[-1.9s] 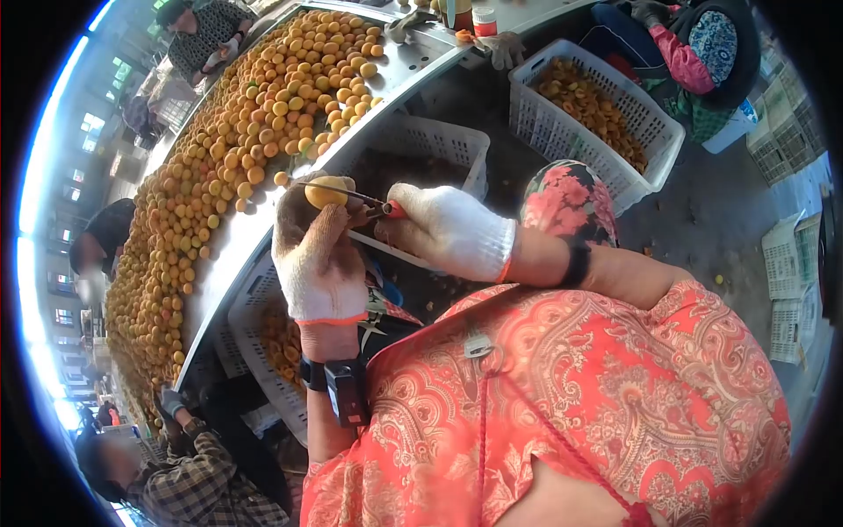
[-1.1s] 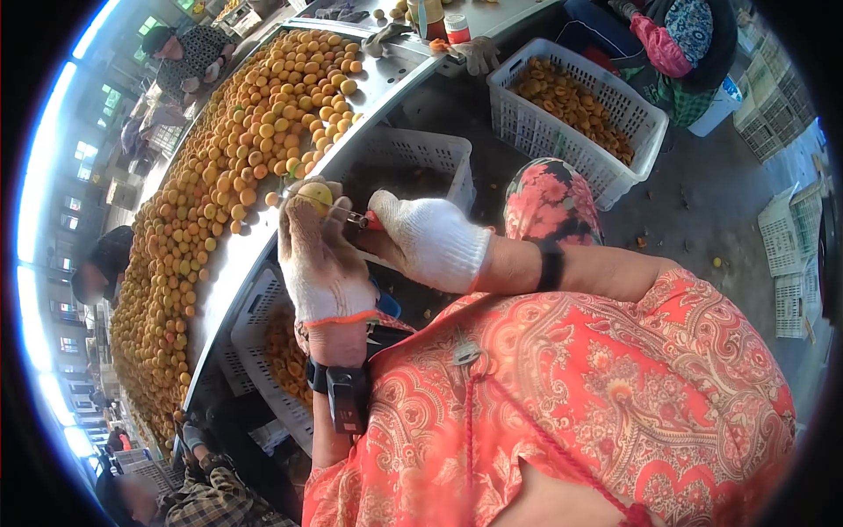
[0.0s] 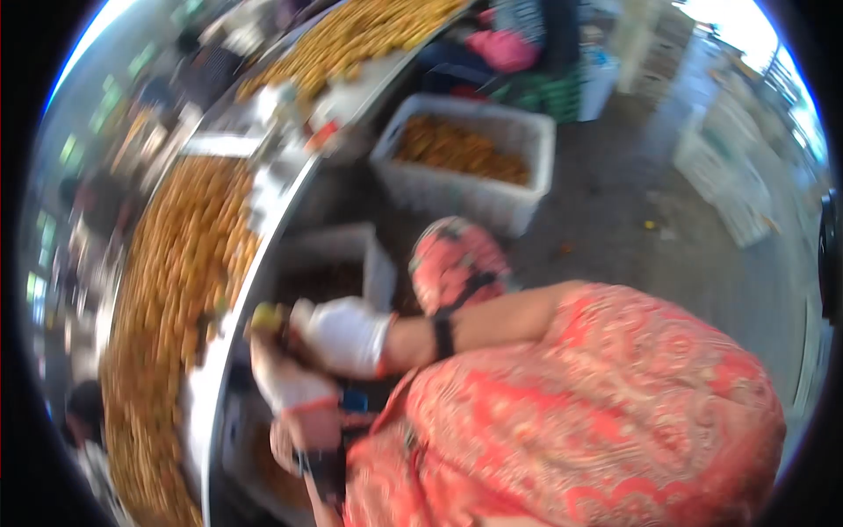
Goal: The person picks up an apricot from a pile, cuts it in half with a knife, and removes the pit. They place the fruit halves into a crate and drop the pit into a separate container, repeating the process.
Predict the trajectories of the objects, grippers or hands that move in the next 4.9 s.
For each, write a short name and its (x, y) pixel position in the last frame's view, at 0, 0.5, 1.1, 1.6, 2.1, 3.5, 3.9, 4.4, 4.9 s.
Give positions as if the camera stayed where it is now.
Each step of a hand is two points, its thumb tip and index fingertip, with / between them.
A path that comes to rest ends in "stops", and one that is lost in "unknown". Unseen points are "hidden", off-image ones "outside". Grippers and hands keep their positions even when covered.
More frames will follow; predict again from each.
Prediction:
red-handled knife: (292, 323) (269, 281) (249, 326) (258, 286) (265, 361) (276, 277) (283, 268) (306, 242) (296, 211)
yellow-green apricot: (267, 319) hidden hidden hidden hidden (287, 350) (297, 339) (315, 344) (311, 343)
left hand: (253, 323)/(271, 313) (271, 313)/(276, 289) (287, 333)/(296, 307) (259, 303)/(287, 276) (280, 338)/(322, 313) (302, 344)/(299, 330) (295, 344)/(297, 318) (316, 349)/(318, 317) (325, 340)/(313, 314)
right hand: (299, 345)/(312, 323) (273, 306)/(288, 289) (271, 343)/(278, 323) (268, 311)/(276, 298) (294, 370)/(297, 351) (270, 312)/(284, 313) (255, 303)/(278, 301) (250, 256)/(266, 280) (249, 221)/(259, 258)

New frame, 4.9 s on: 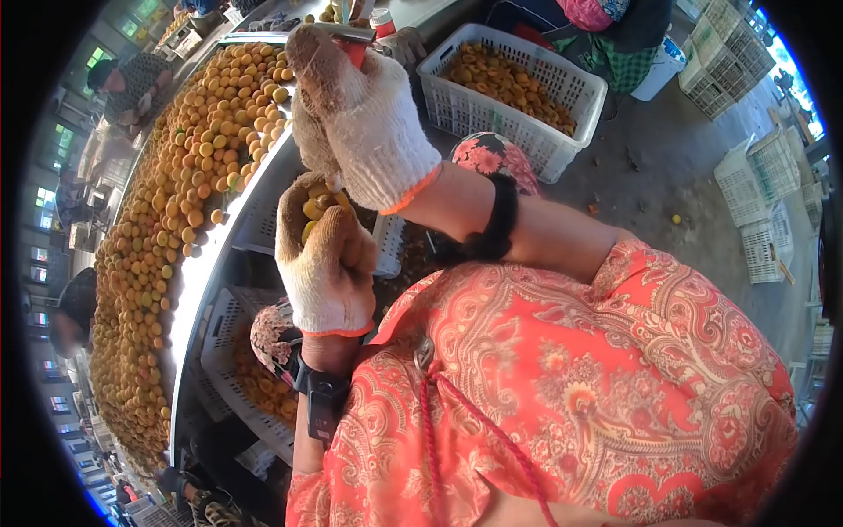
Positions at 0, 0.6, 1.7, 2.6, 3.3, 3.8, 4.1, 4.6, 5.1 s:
red-handled knife: (350, 45) (359, 49) (365, 108) (285, 193) (248, 217) (259, 165) (298, 155) (312, 167) (277, 192)
yellow-green apricot: (321, 208) (315, 212) (323, 180) (305, 243) (271, 266) (229, 323) hidden hidden hidden
small orange apricot: (217, 216) (217, 216) (217, 216) (217, 216) (217, 216) (217, 216) (217, 216) (216, 214) (230, 192)
left hand: (338, 206)/(331, 178) (341, 209)/(320, 181) (334, 185)/(327, 164) (294, 207)/(307, 219) (258, 261)/(266, 246) (225, 329)/(225, 317) (187, 381)/(183, 380) (220, 220)/(212, 210) (224, 192)/(233, 183)
right hand: (297, 42)/(293, 90) (328, 40)/(315, 92) (343, 97)/(346, 122) (305, 218)/(301, 206) (251, 244)/(257, 238) (263, 204)/(264, 205) (304, 179)/(305, 174) (311, 179)/(317, 185) (279, 205)/(290, 207)

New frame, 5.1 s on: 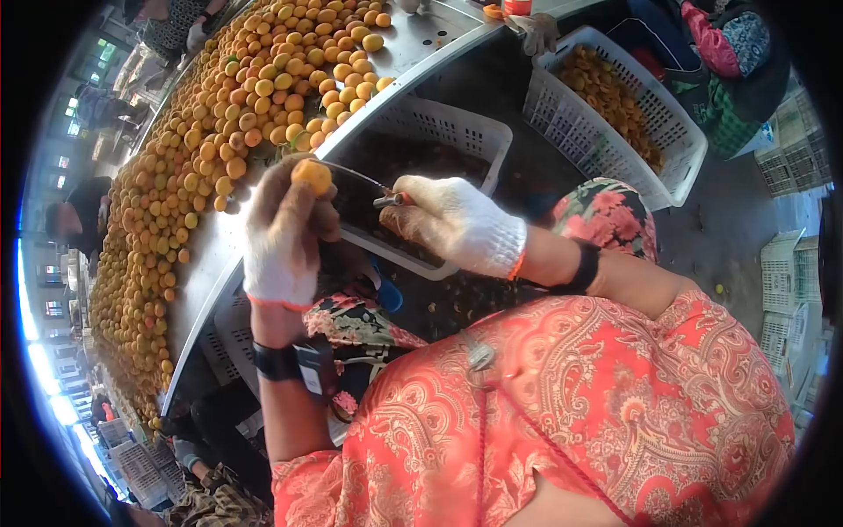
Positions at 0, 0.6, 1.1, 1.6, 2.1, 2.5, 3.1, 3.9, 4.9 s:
red-handled knife: (387, 196) (406, 244) (411, 269) (415, 270) (415, 267) (415, 273) (400, 256) (431, 297) (442, 308)
small orange apricot: (311, 178) (309, 245) (305, 294) (313, 287) (326, 297) (332, 296) (333, 264) (379, 312) (338, 273)
left hand: (302, 178)/(313, 161) (320, 266)/(307, 189) (310, 320)/(306, 219) (297, 314)/(312, 208) (334, 321)/(333, 211) (340, 305)/(333, 220) (315, 272)/(322, 206) (350, 312)/(389, 262) (292, 278)/(355, 258)
right hand: (390, 219)/(400, 220) (406, 281)/(420, 268) (419, 313)/(433, 293) (423, 317)/(439, 299) (424, 312)/(443, 291) (410, 313)/(434, 293) (399, 297)/(422, 265) (432, 336)/(443, 293) (449, 344)/(456, 313)

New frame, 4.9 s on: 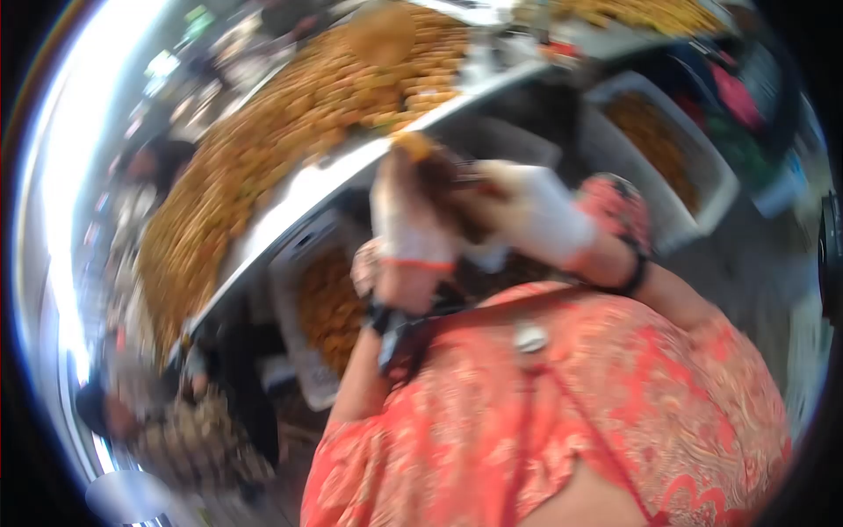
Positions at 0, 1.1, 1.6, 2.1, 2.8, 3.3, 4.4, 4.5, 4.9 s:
red-handled knife: (464, 175) (227, 289) (219, 334) (274, 307) (407, 207) (433, 141) (453, 164) (451, 163) (421, 151)
small orange apricot: (412, 146) (259, 321) (273, 331) (295, 345) (350, 247) (376, 207) hidden hidden hidden
left hand: (385, 148)/(421, 151) (239, 332)/(241, 320) (236, 354)/(240, 341) (285, 348)/(310, 352) (402, 203)/(418, 208) (360, 196)/(371, 203) (322, 156)/(320, 145) (326, 156)/(320, 145) (328, 175)/(327, 148)
right hand: (464, 192)/(473, 190) (241, 319)/(235, 310) (229, 346)/(239, 350) (280, 341)/(287, 331) (416, 231)/(417, 206) (426, 168)/(427, 163) (456, 175)/(457, 167) (452, 175)/(455, 166) (424, 165)/(428, 169)

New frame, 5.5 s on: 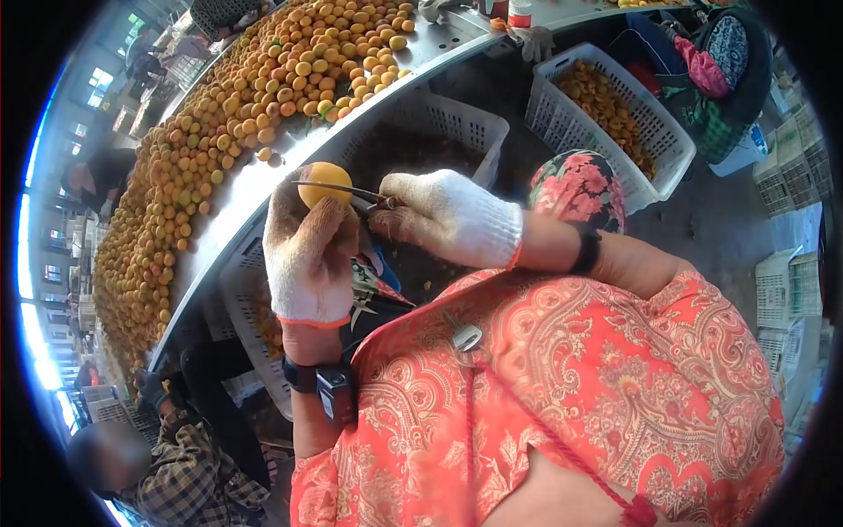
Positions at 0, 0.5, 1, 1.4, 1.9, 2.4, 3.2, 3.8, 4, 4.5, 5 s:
red-handled knife: (377, 199) (389, 192) (382, 190) (388, 174) (401, 167) (403, 162) (393, 162) (407, 175) stops
large yellow apricot: (324, 186) (329, 182) (333, 162) (354, 148) (371, 142) (382, 144) (369, 147) (363, 154) (367, 155) (363, 148) (363, 156)
left hand: (328, 199)/(320, 166) (339, 192)/(320, 164) (311, 173)/(331, 145) (346, 151)/(364, 134) (367, 141)/(364, 116) (350, 141)/(380, 135) (334, 142)/(376, 138) (328, 156)/(375, 144) (336, 155)/(373, 140) (348, 160)/(364, 139) (364, 166)/(356, 139)
right hand: (379, 226)/(394, 216) (385, 219)/(403, 202) (381, 216)/(390, 193) (393, 196)/(394, 169) (400, 190)/(417, 175) (403, 185)/(411, 171) (398, 186)/(402, 168) (408, 202)/(404, 180) (413, 204)/(417, 187) (411, 197)/(432, 188) (414, 200)/(430, 193)

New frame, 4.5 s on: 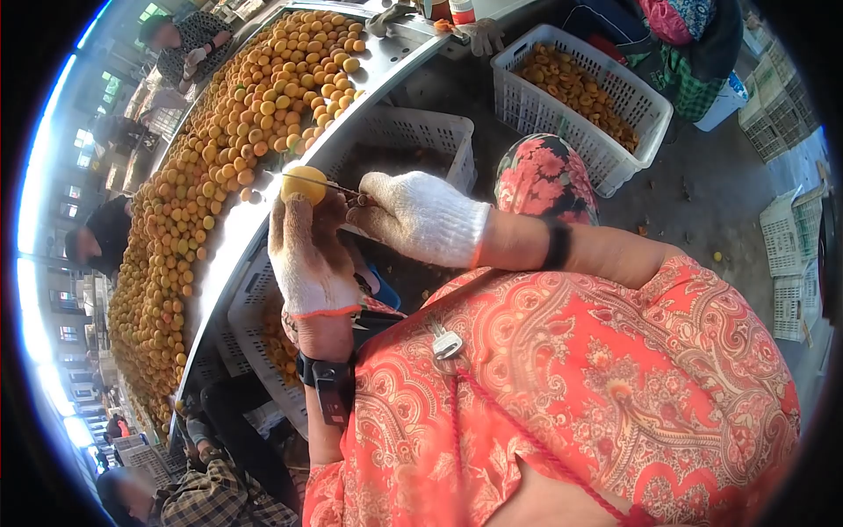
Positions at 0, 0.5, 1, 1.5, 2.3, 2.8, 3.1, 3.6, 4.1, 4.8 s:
red-handled knife: (353, 195) (351, 200) (353, 204) (352, 206) (354, 213) (352, 214) (348, 215) (347, 215) (348, 223) (353, 223)
large yellow apricot: (303, 186) (303, 193) (299, 198) (304, 200) (308, 206) (303, 207) (296, 210) (298, 210) (306, 214) (301, 219)
left hand: (289, 200)/(305, 176) (303, 202)/(297, 178) (307, 213)/(289, 180) (304, 210)/(300, 186) (310, 213)/(304, 192) (300, 210)/(302, 196) (296, 213)/(292, 198) (300, 216)/(296, 201) (300, 222)/(300, 203) (277, 222)/(310, 214)
right hand: (354, 220)/(375, 208) (355, 224)/(374, 213) (362, 227)/(377, 214) (359, 229)/(378, 218) (359, 233)/(376, 220) (357, 234)/(377, 223) (352, 239)/(372, 230) (349, 239)/(369, 229) (352, 242)/(370, 229) (357, 242)/(368, 224)

